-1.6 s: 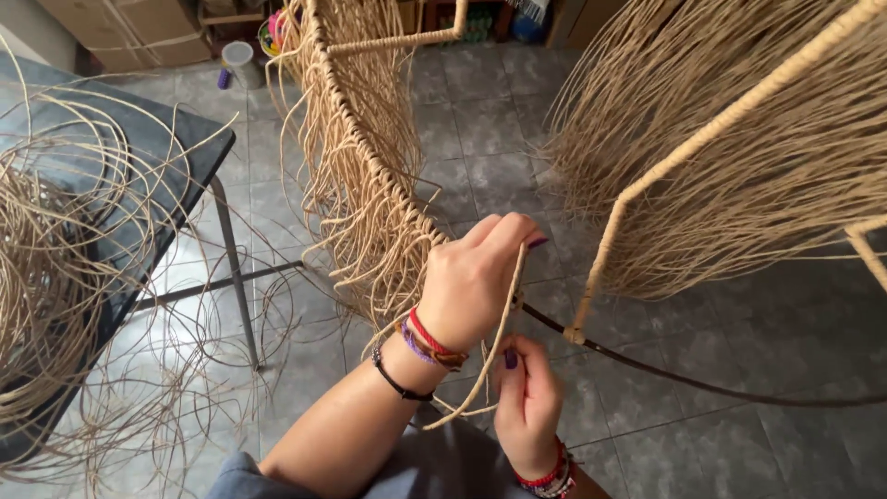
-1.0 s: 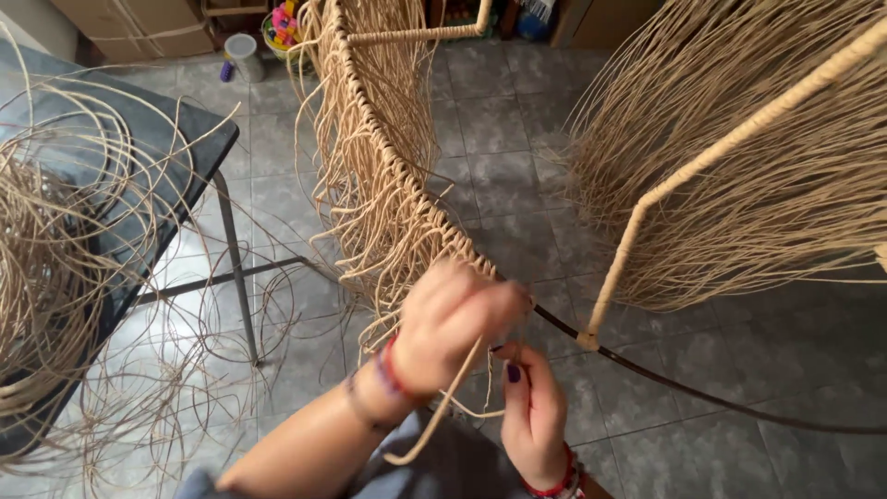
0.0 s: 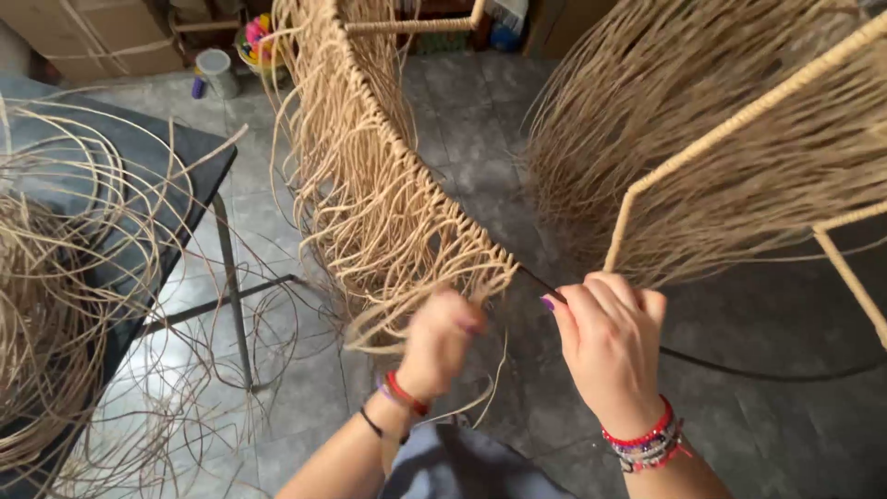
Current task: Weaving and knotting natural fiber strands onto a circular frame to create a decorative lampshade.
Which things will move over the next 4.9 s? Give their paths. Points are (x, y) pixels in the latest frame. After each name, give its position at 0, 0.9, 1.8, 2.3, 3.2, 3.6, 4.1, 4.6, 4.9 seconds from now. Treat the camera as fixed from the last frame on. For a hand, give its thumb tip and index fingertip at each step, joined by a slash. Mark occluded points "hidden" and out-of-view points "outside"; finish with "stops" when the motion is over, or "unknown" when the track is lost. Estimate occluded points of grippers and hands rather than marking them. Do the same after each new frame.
tan fiber strand: (481, 294) hidden hidden hidden (500, 320) stops
tan fiber strand: hidden hidden hidden (179, 164) (166, 343) (275, 428) (335, 474) outside outside
left hand: (456, 312)/(474, 321) (199, 382)/(224, 356) (64, 225)/(58, 190) (60, 225)/(56, 195) (118, 392)/(137, 393) (225, 462)/(226, 461) (250, 397)/(270, 390) outside (288, 459)/(321, 462)
right hand: (549, 295)/(561, 306) (265, 376)/(245, 352) (202, 225)/(183, 198) (203, 200)/(180, 184) (189, 410)/(195, 370) (294, 427)/(258, 398) (315, 498)/outside outside/(338, 478) outside

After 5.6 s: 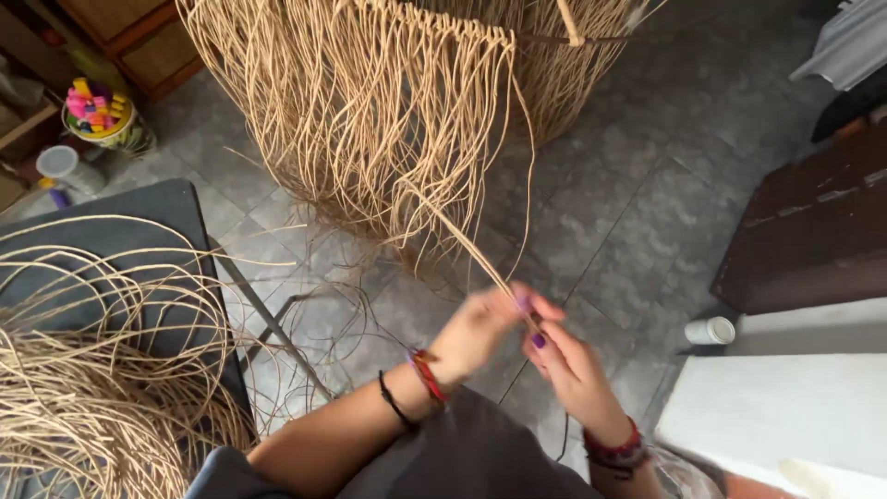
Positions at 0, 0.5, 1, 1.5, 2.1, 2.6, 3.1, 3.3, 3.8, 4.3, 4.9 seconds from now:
tan fiber strand: (510, 294) (545, 291) (530, 295) (562, 249) (576, 230) (583, 174) (571, 194) (566, 211) (552, 213) (537, 212) (533, 204)
left hand: (518, 293)/(546, 313) (539, 347)/(532, 375) (527, 262)/(541, 279) (561, 205)/(588, 216) (609, 245)/(630, 199) (474, 173)/(468, 174) (477, 179)/(491, 189) (549, 214)/(561, 186) (544, 225)/(551, 188) (540, 207)/(542, 199) (490, 174)/(498, 179)
right hand: (537, 342)/(527, 327) (550, 302)/(529, 269) (527, 322)/(511, 330) (559, 284)/(529, 292) (602, 258)/(600, 271) (695, 248)/(681, 261) (653, 236)/(644, 243) (588, 227)/(583, 228) (572, 221)/(569, 217) (547, 215)/(545, 215) (573, 224)/(576, 245)

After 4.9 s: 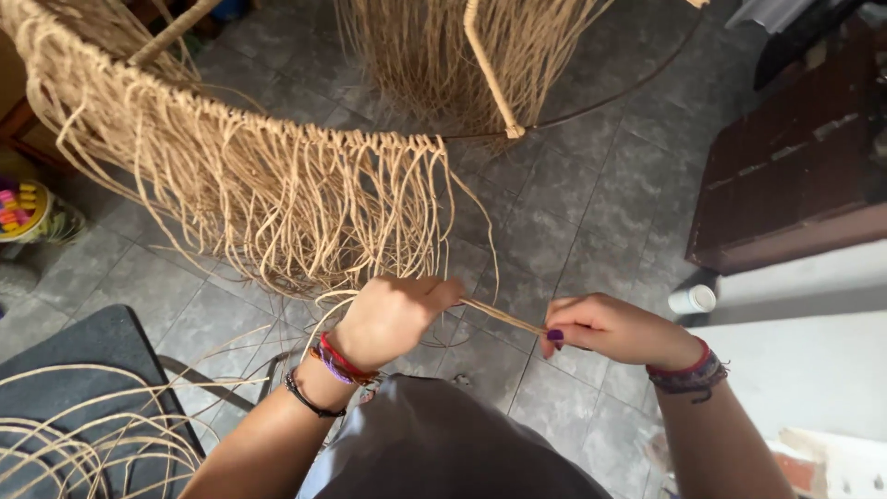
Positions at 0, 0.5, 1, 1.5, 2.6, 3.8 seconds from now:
tan fiber strand: (499, 315) (492, 308) (547, 195) (475, 161) (503, 164) (495, 181)
left hand: (445, 294)/(455, 290) (442, 291)/(439, 295) (465, 275)/(492, 259) (481, 178)/(459, 163) (462, 156)/(476, 145) (409, 152)/(417, 144)
right hand: (546, 331)/(554, 350) (548, 334)/(551, 338) (638, 196)/(607, 186) (480, 126)/(469, 121) (514, 183)/(509, 187) (499, 204)/(493, 214)

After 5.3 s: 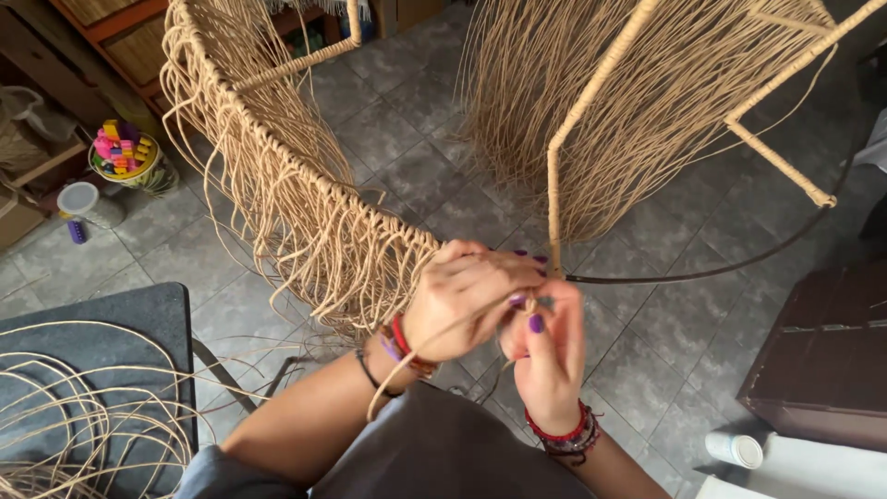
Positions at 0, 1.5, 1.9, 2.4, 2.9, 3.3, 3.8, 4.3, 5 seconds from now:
tan fiber strand: (524, 301) (477, 274) (458, 273) (450, 306) (395, 317) (463, 326) hidden hidden hidden
left hand: (523, 292)/(536, 278) (474, 158)/(462, 210) (458, 162)/(445, 203) (441, 341)/(457, 381) (430, 364)/(426, 371) (467, 310)/(487, 286) (366, 379)/(370, 347) outside outside
right hand: (534, 316)/(527, 303) (494, 311)/(478, 320) (487, 330)/(473, 337) (483, 370)/(478, 367) (486, 283)/(488, 283) (483, 259)/(479, 253) (338, 407)/(319, 382) outside outside

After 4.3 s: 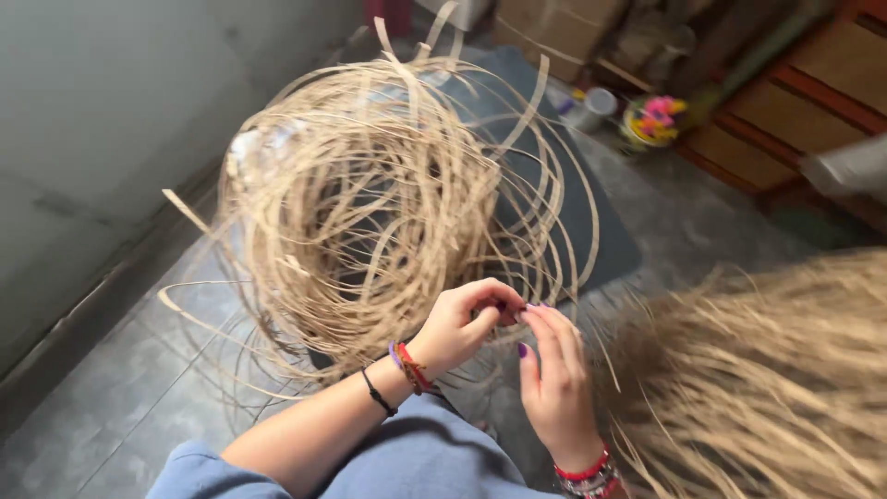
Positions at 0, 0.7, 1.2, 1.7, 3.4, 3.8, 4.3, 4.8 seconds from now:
tan fiber strand: hidden (462, 309) (471, 255) (430, 292) (532, 280) (580, 308) (652, 428) outside
left hand: (492, 313)/(519, 307) (444, 302)/(441, 251) (383, 249)/(414, 226) (291, 337)/(346, 308) (557, 270)/(558, 281) (596, 322)/(618, 335) (653, 413)/(651, 429) outside
right hand: (534, 346)/(526, 313) (444, 227)/(418, 224) (521, 268)/(503, 283) (501, 267)/(496, 287) (560, 313)/(541, 301) (580, 349)/(572, 316) (652, 481)/(621, 474) outside

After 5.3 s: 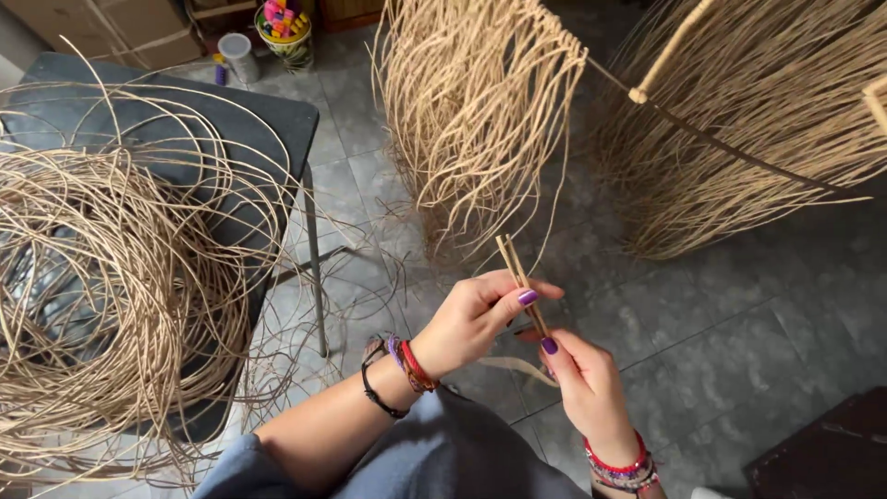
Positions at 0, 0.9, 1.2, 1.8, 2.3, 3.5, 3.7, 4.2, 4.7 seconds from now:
tan fiber strand: (538, 322) (575, 250) (558, 271) (569, 237) (580, 248) (546, 157) (598, 128) (565, 90) (571, 80)
left hand: (531, 293)/(557, 294) (474, 231)/(480, 206) (503, 269)/(510, 266) (481, 241)/(489, 236) (491, 252)/(510, 245) (485, 135)/(498, 137) (501, 61)/(513, 60) (560, 121)/(559, 93) (558, 84)/(556, 93)
right hand: (550, 340)/(524, 342) (654, 321)/(641, 316) (611, 297)/(605, 296) (638, 280)/(630, 284) (638, 276)/(633, 284) (604, 195)/(599, 187) (649, 141)/(631, 128) (584, 68)/(582, 53) (567, 139)/(564, 130)

